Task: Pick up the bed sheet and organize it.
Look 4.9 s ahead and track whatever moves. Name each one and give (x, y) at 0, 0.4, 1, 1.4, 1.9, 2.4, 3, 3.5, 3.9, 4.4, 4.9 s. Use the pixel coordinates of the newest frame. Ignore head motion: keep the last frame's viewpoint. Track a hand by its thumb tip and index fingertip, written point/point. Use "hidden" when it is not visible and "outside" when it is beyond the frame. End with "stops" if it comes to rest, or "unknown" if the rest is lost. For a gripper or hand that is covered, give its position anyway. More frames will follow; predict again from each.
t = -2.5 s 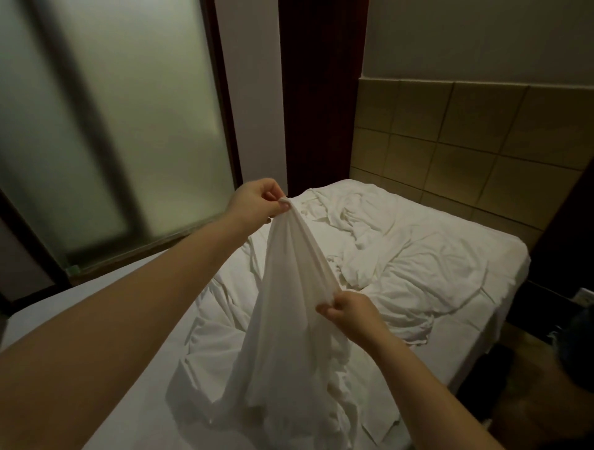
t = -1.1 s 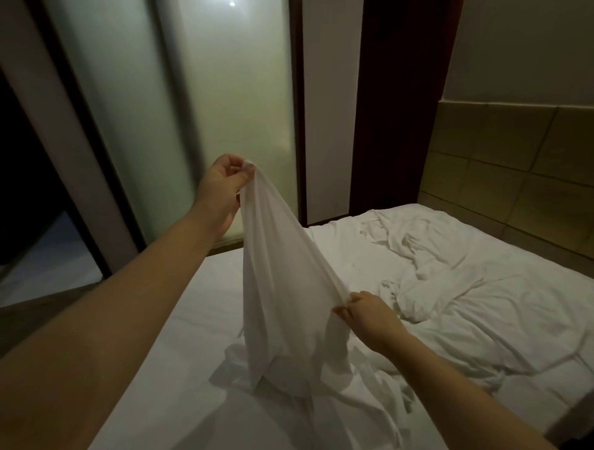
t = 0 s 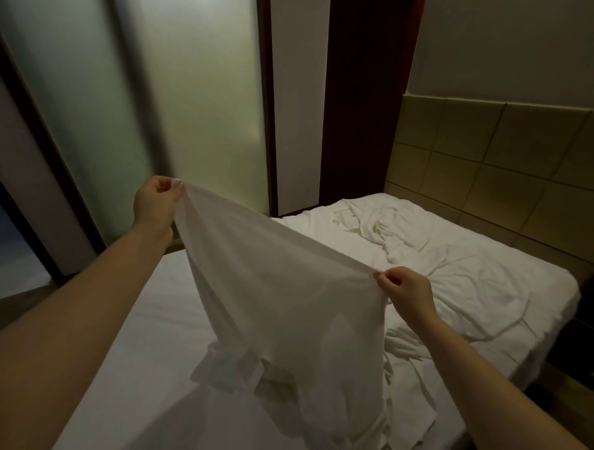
white bed sheet: (297, 315) (305, 322) (378, 332) (379, 324) (350, 296) (321, 287) (307, 285) (311, 281) (315, 281) (308, 287) (306, 286)
left hand: (181, 181)/(180, 182) (203, 199)/(211, 190) (423, 261)/(416, 257) (425, 228)/(419, 227) (388, 168)/(382, 169) (342, 170)/(340, 169) (323, 182)/(324, 182) (323, 183)/(325, 182) (320, 195)/(318, 198) (326, 199)/(330, 198) (323, 199)/(326, 198)
right hand: (377, 274)/(381, 288) (392, 261)/(393, 263) (424, 255)/(426, 255) (407, 272)/(422, 292) (380, 269)/(373, 282) (344, 247)/(340, 228) (352, 231)/(345, 229) (360, 228)/(363, 221) (354, 231)/(367, 219) (340, 251)/(329, 247) (328, 251)/(327, 254)

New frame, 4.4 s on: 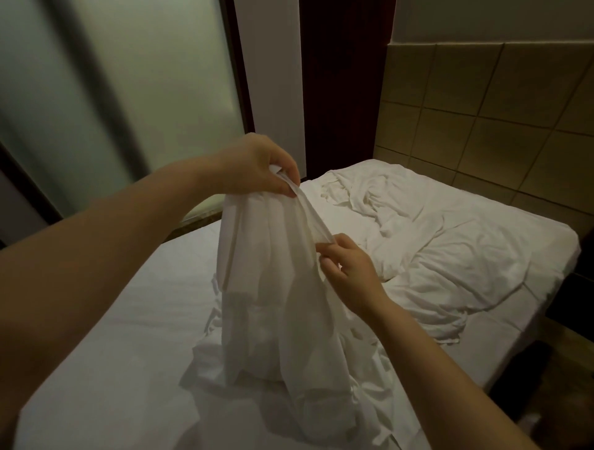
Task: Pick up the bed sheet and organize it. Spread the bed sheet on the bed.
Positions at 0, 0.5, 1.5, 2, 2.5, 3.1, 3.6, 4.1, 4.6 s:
white bed sheet: (283, 302) (280, 301) (312, 120) outside (355, 67) (324, 344) (340, 445) outside outside
left hand: (293, 189)/(300, 186) (290, 190)/(293, 188) outside unknown
right hand: (320, 250)/(306, 245) (306, 251)/(305, 253) outside unknown

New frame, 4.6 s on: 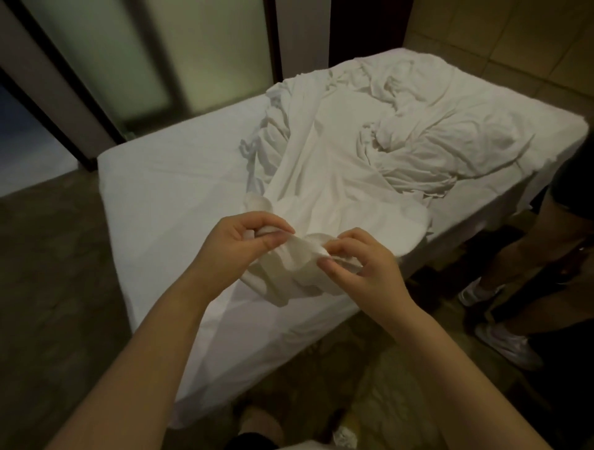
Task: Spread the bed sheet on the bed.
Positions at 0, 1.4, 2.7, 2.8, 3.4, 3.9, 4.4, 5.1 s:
white bed sheet: (316, 204) (138, 222) (111, 212) (99, 199) (128, 189) (159, 211) (272, 222) (284, 180)
left hand: (287, 232)/(297, 236) (43, 223)/(37, 226) (51, 162)/(29, 155) (46, 142)/(16, 140) (66, 106)/(59, 95) (186, 170)/(199, 130) (298, 201)/(295, 201) (232, 102)/(224, 110)
right hand: (315, 258)/(314, 251) (77, 313)/(85, 288) (132, 204)/(144, 203) (117, 214)/(128, 227) (176, 181)/(191, 201) (181, 178)/(188, 199) (289, 203)/(301, 223) (302, 232)/(309, 245)

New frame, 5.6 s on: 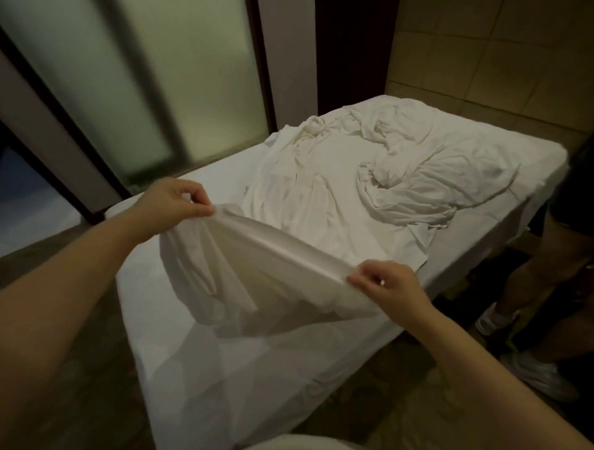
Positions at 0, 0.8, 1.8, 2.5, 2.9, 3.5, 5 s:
white bed sheet: (292, 241) (249, 322) (244, 383) (252, 384) (275, 373) (287, 354) outside
left hand: (214, 208)/(211, 210) (124, 349)/(118, 352) outside outside outside/(291, 424) (331, 392)/(338, 389) outside
right hand: (344, 275)/(357, 286) outside outside outside outside outside outside

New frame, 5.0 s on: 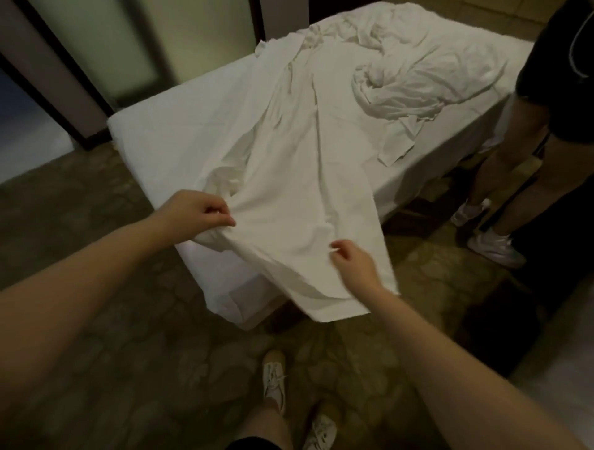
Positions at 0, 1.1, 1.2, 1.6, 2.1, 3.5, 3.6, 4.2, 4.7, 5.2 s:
white bed sheet: (292, 190) (297, 157) (301, 153) (302, 181) (288, 153) (385, 99) (394, 103) (410, 112) (419, 91) (456, 70)
left hand: (234, 221)/(231, 222) (281, 188)/(271, 198) (278, 181)/(268, 193) (196, 150)/(208, 168) (297, 121)/(308, 145) (466, 30)/outside (472, 41)/outside (455, 13)/(428, 43) outside outside
right hand: (332, 254)/(332, 245) (298, 225)/(304, 230) (326, 237)/(327, 232) (427, 284)/(421, 276) (250, 187)/(261, 178) outside/(524, 7) outside/(528, 7) outside/(540, 8) outside outside

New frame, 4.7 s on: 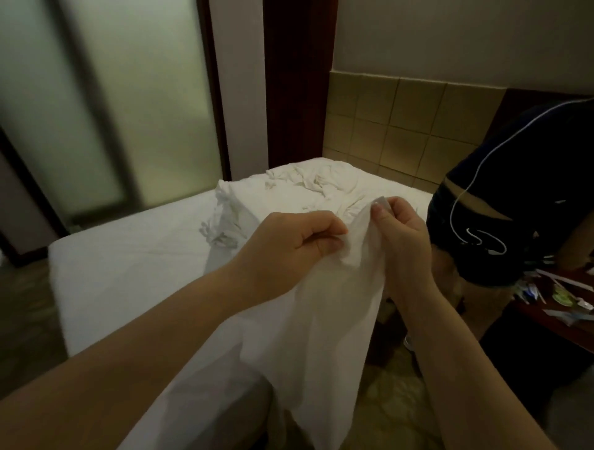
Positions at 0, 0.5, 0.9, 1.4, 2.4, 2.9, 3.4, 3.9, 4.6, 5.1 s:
white bed sheet: (311, 311) (321, 327) (309, 313) (286, 276) (277, 260) (268, 257) (240, 246) (257, 214) (348, 177) (347, 204)
left hand: (337, 236)/(347, 238) (329, 239)/(343, 246) (325, 245)/(332, 251) (279, 231)/(284, 232) (267, 218)/(272, 226) (267, 209)/(273, 213) (249, 203)/(253, 205) (252, 188)/(256, 191) (309, 143)/(315, 151) (321, 163)/(329, 164)
right hand: (371, 204)/(366, 211) (338, 220)/(336, 217) (320, 255)/(330, 227) (327, 191)/(332, 195) (327, 200)/(326, 197) (317, 188)/(309, 188) (243, 206)/(255, 213) (269, 141)/(271, 140) (358, 73)/(357, 70) (317, 173)/(314, 171)

